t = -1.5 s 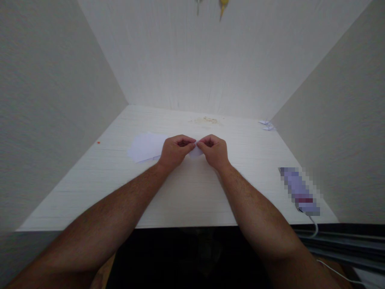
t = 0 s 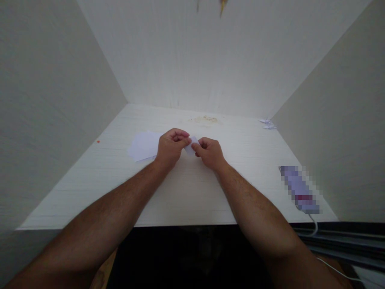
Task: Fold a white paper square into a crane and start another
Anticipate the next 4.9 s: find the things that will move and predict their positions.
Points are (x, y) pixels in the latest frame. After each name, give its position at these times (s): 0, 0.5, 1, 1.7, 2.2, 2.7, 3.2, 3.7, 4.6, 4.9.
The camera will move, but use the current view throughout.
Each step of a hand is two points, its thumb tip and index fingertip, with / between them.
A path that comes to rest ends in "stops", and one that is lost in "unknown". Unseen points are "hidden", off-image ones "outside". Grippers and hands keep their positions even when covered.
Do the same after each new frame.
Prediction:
small folded white paper: (192, 146) (190, 147) (192, 154) (195, 143) (196, 142) stops
left hand: (192, 140)/(187, 136) (191, 140)/(184, 137) (195, 147)/(191, 142) (198, 146)/(194, 138) (198, 146)/(194, 147) (197, 146)/(194, 145) (197, 145)/(187, 145) (195, 141)/(186, 142) (191, 137)/(186, 139) (196, 141)/(188, 144)

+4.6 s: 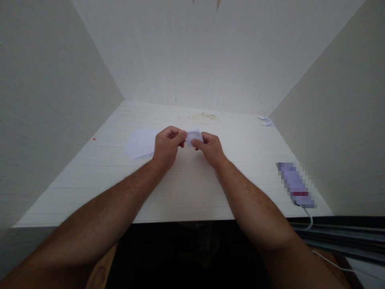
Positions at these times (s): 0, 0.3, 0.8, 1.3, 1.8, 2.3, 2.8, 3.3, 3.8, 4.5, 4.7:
small folded white paper: (194, 137) (194, 136) (195, 136) (195, 141) (196, 142) (196, 146) (190, 138) (187, 137) (190, 139) (192, 144) (193, 144)
left hand: (188, 134)/(183, 136) (193, 138)/(186, 141) (195, 145)/(190, 147) (195, 152)/(192, 156) (196, 148)/(192, 152) (197, 150)/(192, 153) (196, 149)/(194, 143) (188, 138)/(185, 140) (193, 143)/(188, 143) (190, 139)/(187, 142) (190, 140)/(189, 143)

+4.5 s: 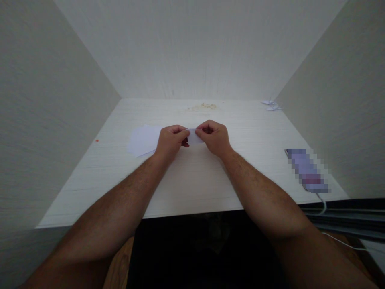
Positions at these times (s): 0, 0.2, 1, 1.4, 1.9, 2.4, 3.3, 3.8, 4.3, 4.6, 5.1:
left hand: (191, 132)/(189, 135) (191, 133)/(190, 136) (190, 135)/(190, 139) (187, 133)/(186, 136) (187, 132)/(186, 135) (190, 131)/(188, 134) (189, 130)/(186, 133) (192, 131)/(188, 132) (191, 130)/(189, 130) (191, 132)/(190, 125) (191, 132)/(190, 125)

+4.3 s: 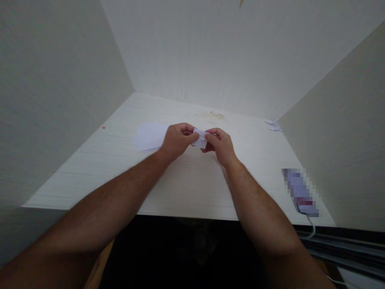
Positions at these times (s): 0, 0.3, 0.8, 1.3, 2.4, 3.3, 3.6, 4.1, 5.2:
left hand: (200, 135)/(197, 134) (199, 136)/(199, 130) (200, 137)/(199, 130) (204, 140)/(201, 141) (198, 127)/(197, 133) (202, 135)/(197, 138) (202, 138)/(199, 140) (201, 136)/(198, 140) (202, 145)/(198, 146)
right hand: (203, 135)/(206, 136) (201, 139)/(207, 143) stops

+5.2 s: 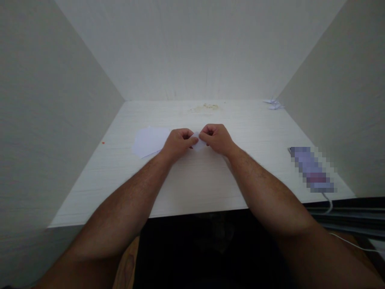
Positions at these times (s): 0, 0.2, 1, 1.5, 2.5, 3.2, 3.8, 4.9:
small folded white paper: (198, 140) (195, 135) (190, 133) (192, 133) (196, 136) (196, 138) (194, 135) (195, 139)
left hand: (199, 140)/(195, 142) (196, 134)/(193, 137) (192, 131)/(190, 131) (195, 134)/(191, 135) (197, 136)/(193, 140) (198, 139)/(192, 142) (194, 136)/(191, 140) (195, 140)/(193, 141)

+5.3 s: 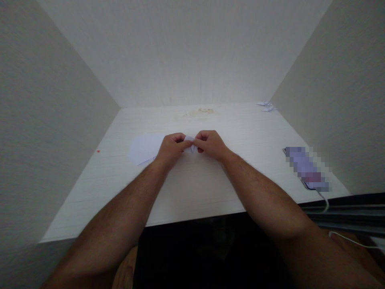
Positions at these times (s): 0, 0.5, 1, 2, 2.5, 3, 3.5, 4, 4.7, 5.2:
small folded white paper: (191, 144) (190, 143) (189, 141) (186, 136) (184, 135) (185, 136) (188, 137) (187, 142) (189, 134) (188, 137)
left hand: (193, 142)/(188, 145) (191, 140)/(185, 144) (190, 139)/(185, 143) (186, 134)/(181, 140) (183, 132)/(179, 137) (184, 133)/(180, 140) (191, 137)/(188, 140) (190, 135)/(185, 142) (191, 137)/(187, 140) (187, 133)/(184, 142)

